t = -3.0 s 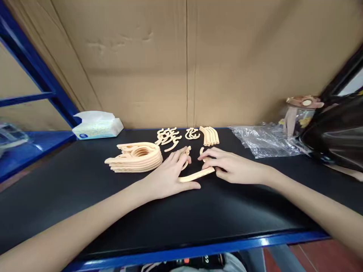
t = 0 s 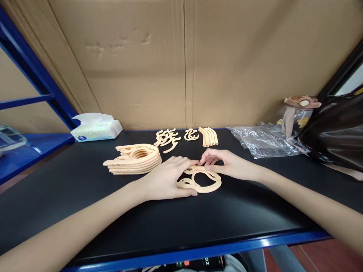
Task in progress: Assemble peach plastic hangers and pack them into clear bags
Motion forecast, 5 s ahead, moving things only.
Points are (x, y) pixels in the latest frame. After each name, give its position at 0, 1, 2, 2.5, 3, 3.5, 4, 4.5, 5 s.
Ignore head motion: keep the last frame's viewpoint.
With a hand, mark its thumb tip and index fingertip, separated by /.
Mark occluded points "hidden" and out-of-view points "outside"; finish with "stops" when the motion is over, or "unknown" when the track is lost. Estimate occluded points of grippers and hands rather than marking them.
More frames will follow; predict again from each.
folded peach plastic hanger: (199, 180) (195, 165) (133, 150) stops
left hand: (195, 194)/(200, 164) (193, 178)/(199, 152) (126, 158)/(136, 140) (129, 159)/(139, 141) (128, 157)/(139, 141) (129, 160)/(140, 136) (147, 153)/(149, 124) (190, 192)/(200, 176) (189, 191)/(199, 174)
right hand: (205, 167)/(202, 165) (206, 158)/(211, 166) (201, 162)/(201, 168) (201, 163)/(201, 169) unknown

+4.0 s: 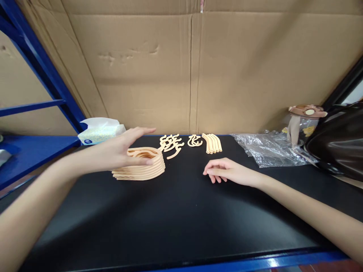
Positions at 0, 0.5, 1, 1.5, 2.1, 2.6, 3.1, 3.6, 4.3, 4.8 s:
long peach hanger arm: hidden hidden (217, 143) (220, 135) (224, 142) (223, 136) (223, 128) (211, 174) (207, 180) (204, 177)
long peach hanger arm: hidden hidden hidden (217, 143) (218, 142) (219, 133) (221, 124) (208, 169) (205, 175) (204, 172)
left hand: (153, 159)/(155, 131) (195, 202)/(205, 185) (194, 200)/(204, 183) unknown
right hand: (206, 172)/(205, 177) (206, 163)/(206, 168) (204, 137)/(214, 141) (216, 132)/(223, 131) (218, 138)/(223, 140) unknown

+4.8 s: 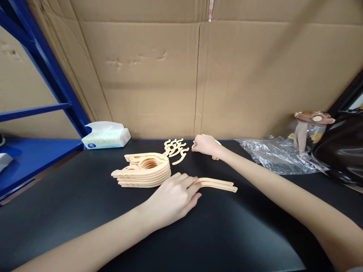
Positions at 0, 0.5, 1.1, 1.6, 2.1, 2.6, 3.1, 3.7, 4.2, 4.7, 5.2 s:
peach hanger hook: (195, 145) (196, 140) (215, 212) (211, 203) (209, 200) (210, 201) (210, 201) (209, 201) (208, 199) (208, 199) (211, 200)
small curved peach hanger clip: hidden hidden hidden hidden (180, 143) (183, 143) (183, 149) (184, 154) (196, 156) (219, 179) (232, 166)
small curved peach hanger clip: (181, 158) (181, 158) (181, 158) (181, 158) (181, 158) (181, 158) (182, 159) (182, 158) (197, 159) (219, 185) (233, 170)
left hand: (200, 193)/(202, 186) (200, 195)/(203, 178) (210, 216)/(205, 213) (207, 208)/(202, 206) (206, 208)/(202, 207) (205, 207)/(203, 206) (204, 205)/(204, 205) (203, 205)/(203, 200) (204, 199)/(207, 190) (197, 183)/(205, 180) (201, 197)/(205, 191)
right hand: (193, 150)/(194, 145) (201, 146)/(201, 146) (220, 214)/(222, 218) (190, 145)/(187, 144) (180, 143)/(177, 139) (187, 139)/(184, 140) (189, 150)/(186, 152) (194, 156)/(192, 155) (209, 162)/(212, 159) (227, 187)/(226, 186) (242, 171)/(238, 168)

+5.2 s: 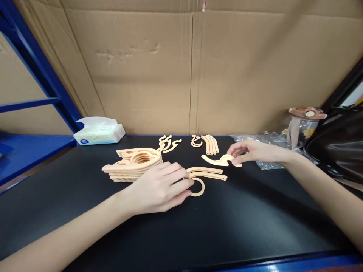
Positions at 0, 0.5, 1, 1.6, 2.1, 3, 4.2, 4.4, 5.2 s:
long peach hanger arm: (207, 175) (207, 175) (207, 175) (207, 175) (207, 175) (203, 201) (188, 181) (188, 182) (191, 186)
peach hanger hook: (199, 193) (198, 193) (203, 195) (204, 168) (198, 182) (210, 161) (212, 157) (211, 159) (206, 161)
left hand: (189, 190)/(193, 184) (184, 196)/(179, 197) (188, 196)/(187, 195) (191, 182)/(191, 174) (196, 190)/(198, 183) (183, 179)/(188, 185) (197, 180)/(199, 179) (194, 179)/(192, 187) (197, 189)/(198, 186)
right hand: (232, 165)/(228, 163) (232, 165)/(227, 162) (225, 155)/(224, 153) (208, 165)/(215, 182) (206, 182)/(206, 185) (219, 153)/(230, 123) (208, 166)/(210, 161) (208, 167)/(209, 161) (207, 171)/(200, 155)

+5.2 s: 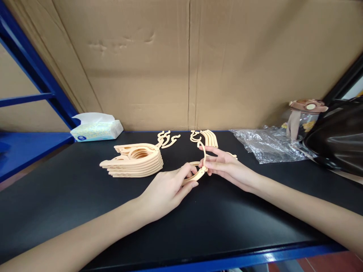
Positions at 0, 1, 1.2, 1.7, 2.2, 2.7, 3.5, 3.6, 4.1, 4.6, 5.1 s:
long peach hanger arm: (189, 180) (194, 180) (194, 180) (192, 180) (190, 181) (189, 181) (176, 188) (176, 188) (169, 202) (168, 194) (167, 197)
long peach hanger arm: (195, 163) (195, 163) (195, 163) (195, 163) (195, 163) (195, 163) (195, 163) (195, 163) (198, 164) (198, 167) (197, 174)
peach hanger hook: (204, 155) (206, 157) (208, 156) (210, 155) (211, 154) (211, 154) (204, 163) (204, 163) (192, 157) (185, 149) (187, 152)
left hand: (194, 183)/(196, 180) (192, 182)/(194, 182) (192, 182)/(194, 180) (193, 182)/(201, 171) (192, 183)/(200, 171) (191, 184)/(200, 172) (200, 186)/(196, 192) (199, 188)/(195, 193) (198, 178)/(194, 175) (191, 163)/(193, 159) (192, 165)/(195, 160)
right hand: (205, 165)/(198, 149) (202, 169)/(203, 153) (203, 170)/(204, 152) (203, 168)/(205, 147) (205, 158)/(206, 155) (205, 157)/(206, 159) (201, 167)/(194, 163) (200, 169)/(193, 164) (203, 169)/(193, 165) (203, 168)/(200, 172) (198, 178)/(202, 180)

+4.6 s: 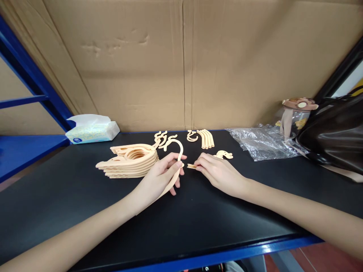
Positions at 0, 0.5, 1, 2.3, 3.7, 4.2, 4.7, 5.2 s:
long peach hanger arm: (163, 193) (162, 196) (160, 197) (169, 195) (190, 185) (195, 181) (198, 182) (201, 182)
long peach hanger arm: (193, 166) (193, 172) (195, 174) (197, 181) (193, 159) (195, 167) (201, 167) (206, 167)
peach hanger hook: (180, 149) (182, 151) (187, 156) (192, 161) (192, 168) (198, 173) (201, 174) (205, 174)
left hand: (186, 162)/(188, 159) (187, 164)/(190, 159) (189, 170)/(195, 168) (192, 181)/(185, 196) (191, 189)/(195, 184) (186, 181)/(193, 180) (188, 183)/(196, 182) (189, 183)/(202, 174)
right hand: (198, 166)/(195, 170) (193, 176)/(197, 179) (193, 178)/(197, 178) (193, 183)/(200, 186) (207, 165)/(200, 160) (209, 164)/(200, 167) (223, 150)/(221, 147) (225, 149)/(222, 150)

